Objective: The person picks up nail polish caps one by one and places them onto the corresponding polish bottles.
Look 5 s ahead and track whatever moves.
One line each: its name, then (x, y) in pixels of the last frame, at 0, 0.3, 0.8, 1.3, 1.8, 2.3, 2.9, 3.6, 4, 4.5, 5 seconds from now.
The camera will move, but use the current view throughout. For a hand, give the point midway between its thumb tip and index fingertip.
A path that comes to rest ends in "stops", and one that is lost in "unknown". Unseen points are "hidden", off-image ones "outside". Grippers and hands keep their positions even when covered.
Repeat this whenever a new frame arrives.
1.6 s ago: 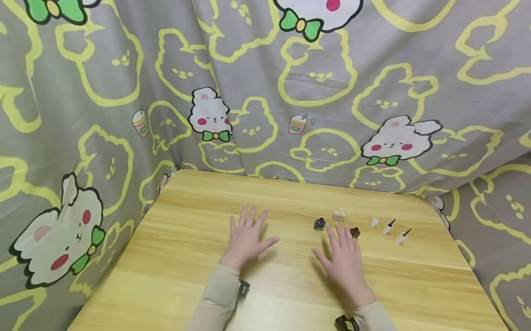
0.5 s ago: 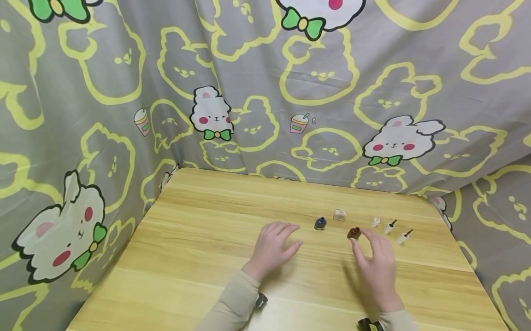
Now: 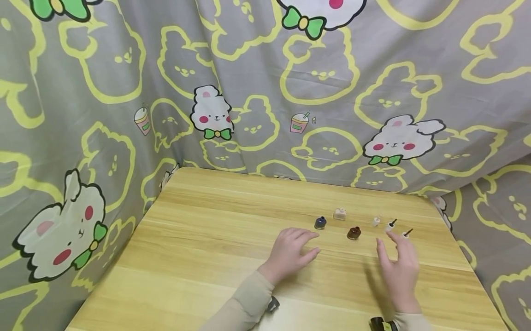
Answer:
left hand: (321, 245) (332, 243) (345, 239) (353, 236) (355, 234) (358, 232) (359, 233) (361, 236) (361, 237) (364, 239) (366, 241)
right hand: (387, 239) (402, 239) (429, 240) (424, 237) (414, 236) (406, 236) (404, 236) (403, 237) stops

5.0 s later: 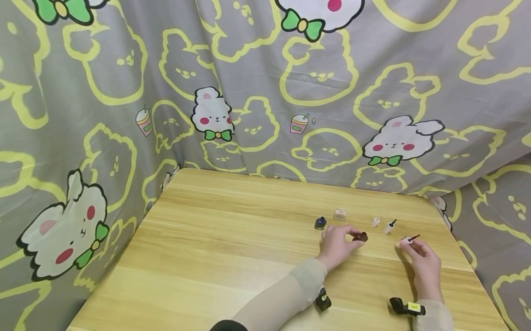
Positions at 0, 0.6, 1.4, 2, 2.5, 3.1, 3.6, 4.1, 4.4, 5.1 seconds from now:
dark red nail polish bottle: (360, 237) (350, 239) (327, 238) (309, 230) (298, 226) (286, 222) (281, 220) (283, 222) (285, 224) (286, 226)
white polish cap with red brush: (407, 242) (396, 242) (371, 239) (350, 237) (335, 233) (323, 229) (314, 228) stops
left hand: (366, 241) (356, 243) (332, 240) (314, 233) (302, 229) (289, 224) (285, 222) (287, 224) (289, 226) (291, 229)
right hand: (405, 241) (394, 242) (370, 241) (350, 238) (335, 234) (322, 231) (314, 231) stops

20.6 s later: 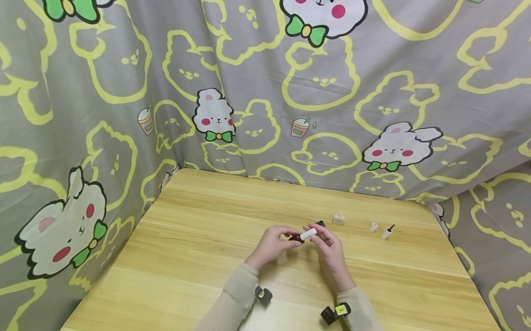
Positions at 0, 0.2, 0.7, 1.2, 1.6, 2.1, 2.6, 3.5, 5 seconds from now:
dark red nail polish bottle: (296, 238) (296, 238) (297, 239) (300, 242) (299, 241) (297, 239) (299, 241) (287, 231) (255, 208)
white polish cap with red brush: (309, 234) (308, 234) (310, 235) (312, 237) (311, 235) (310, 234) (311, 237) (298, 227) (259, 201)
left hand: (303, 241) (302, 240) (304, 242) (306, 245) (305, 243) (304, 242) (305, 244) (293, 233) (257, 209)
right hand: (311, 231) (311, 232) (312, 235) (315, 237) (311, 235) (310, 234) (312, 238) (324, 230) (402, 225)

